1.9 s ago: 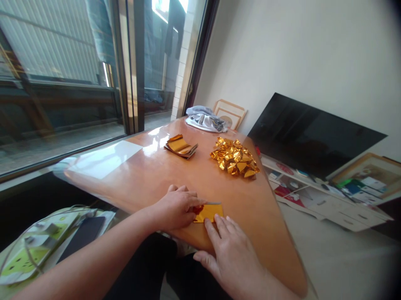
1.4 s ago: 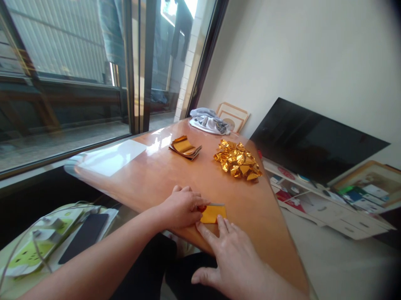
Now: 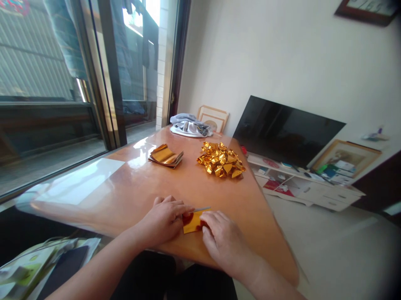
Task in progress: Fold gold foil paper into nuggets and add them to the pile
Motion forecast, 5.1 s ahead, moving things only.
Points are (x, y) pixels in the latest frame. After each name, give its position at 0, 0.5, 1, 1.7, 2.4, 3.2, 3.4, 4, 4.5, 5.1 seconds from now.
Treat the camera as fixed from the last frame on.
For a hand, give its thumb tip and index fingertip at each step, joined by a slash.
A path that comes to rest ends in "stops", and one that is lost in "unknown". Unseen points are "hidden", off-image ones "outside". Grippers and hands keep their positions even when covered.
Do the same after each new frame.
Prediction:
left hand: (181, 220)/(194, 218) (189, 223)/(193, 224) (181, 221)/(187, 222) (184, 226)/(187, 221) (178, 225)/(187, 220) (177, 219)/(183, 220) (177, 219)/(182, 219) (183, 214)/(182, 217) stops
right hand: (208, 227)/(201, 225) (206, 225)/(205, 219) (209, 224)/(208, 221) (198, 243)/(193, 232) (195, 232)/(193, 229) (197, 223)/(193, 228) (198, 220)/(197, 226) (200, 219)/(201, 224) (202, 222)/(196, 223) (202, 231)/(193, 219)

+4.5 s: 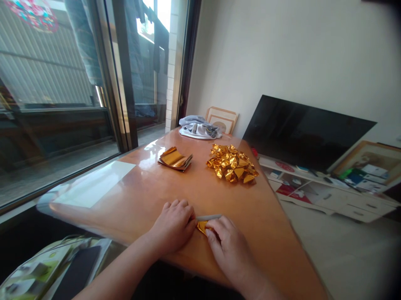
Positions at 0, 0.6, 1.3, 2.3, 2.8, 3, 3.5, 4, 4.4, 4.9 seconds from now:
gold foil paper sheet: (203, 225) (207, 224) (207, 223) (211, 225) (211, 225) (212, 225) (212, 226) (211, 226) (210, 226) (213, 226)
left hand: (195, 220)/(191, 222) (194, 219)/(191, 223) (193, 221)/(194, 222) (196, 224)/(201, 227) (194, 223)/(200, 227) (197, 224)/(201, 226) (200, 228)/(201, 224) (194, 224)/(199, 223) (189, 221)/(194, 215) (201, 225)/(204, 228)
right hand: (212, 232)/(207, 232) (213, 242)/(203, 227) (209, 245)/(203, 229) (209, 251)/(203, 231) (214, 255)/(207, 241) (212, 254)/(207, 243) (214, 254)/(208, 240) (215, 254)/(208, 242) (214, 254)/(208, 242) (213, 253)/(208, 245)

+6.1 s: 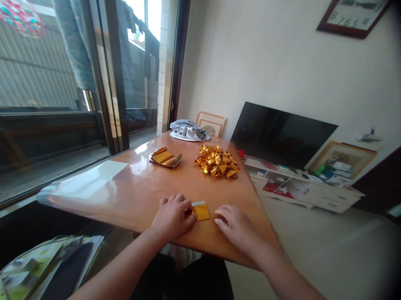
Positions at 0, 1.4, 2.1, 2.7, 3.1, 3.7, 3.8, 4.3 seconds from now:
right hand: (218, 219)/(216, 220) (212, 216)/(204, 215) (208, 213)/(203, 212) (199, 209)/(201, 210) stops

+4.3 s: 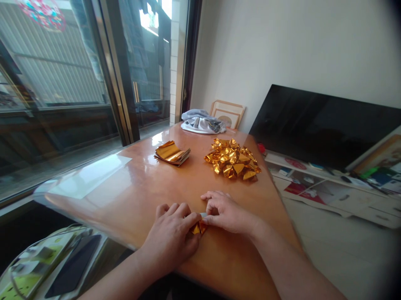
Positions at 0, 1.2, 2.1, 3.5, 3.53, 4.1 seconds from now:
right hand: (203, 222)/(210, 221) (209, 210)/(212, 213) (211, 247)/(201, 245) (212, 260)/(210, 250) (212, 260)/(211, 250) (211, 248)/(210, 234)

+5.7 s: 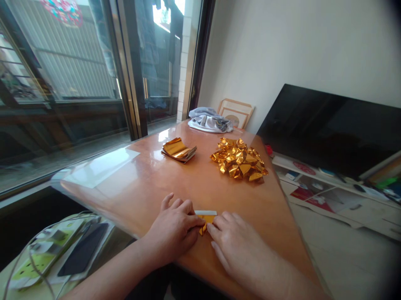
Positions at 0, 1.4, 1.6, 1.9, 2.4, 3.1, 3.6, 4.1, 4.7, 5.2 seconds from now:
gold foil paper sheet: (206, 221) (205, 219) (205, 219) (205, 219) (206, 219) (203, 221) (202, 219) (203, 217) (162, 268) outside
left hand: (199, 228)/(205, 229) (203, 230)/(204, 228) (203, 230)/(205, 229) (203, 230)/(204, 230) (202, 231)/(206, 228) (195, 220)/(202, 217) (195, 222)/(199, 212) (192, 221)/(197, 198) (158, 289)/(178, 277) outside

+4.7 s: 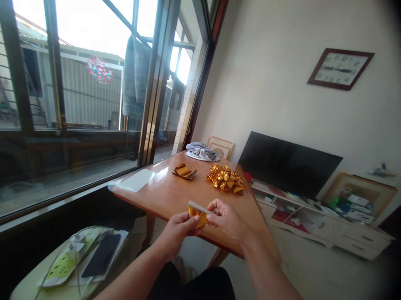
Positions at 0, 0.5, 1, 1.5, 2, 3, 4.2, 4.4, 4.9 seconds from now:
gold foil paper sheet: (199, 214) (190, 224) (193, 225) (191, 231) (190, 234) (195, 232) (198, 238) stops
left hand: (200, 217)/(204, 222) (194, 227)/(199, 229) (196, 226)/(199, 227) (195, 227)/(197, 229) (193, 225)/(195, 234) (194, 227)/(198, 226) (191, 226)/(192, 232) stops
right hand: (208, 217)/(210, 214) (201, 226)/(198, 225) (204, 228)/(199, 225) (205, 234)/(195, 229) (205, 236)/(195, 229) (209, 231)/(203, 238) (215, 240)/(206, 245) (215, 238)/(210, 246) (212, 240)/(204, 250)

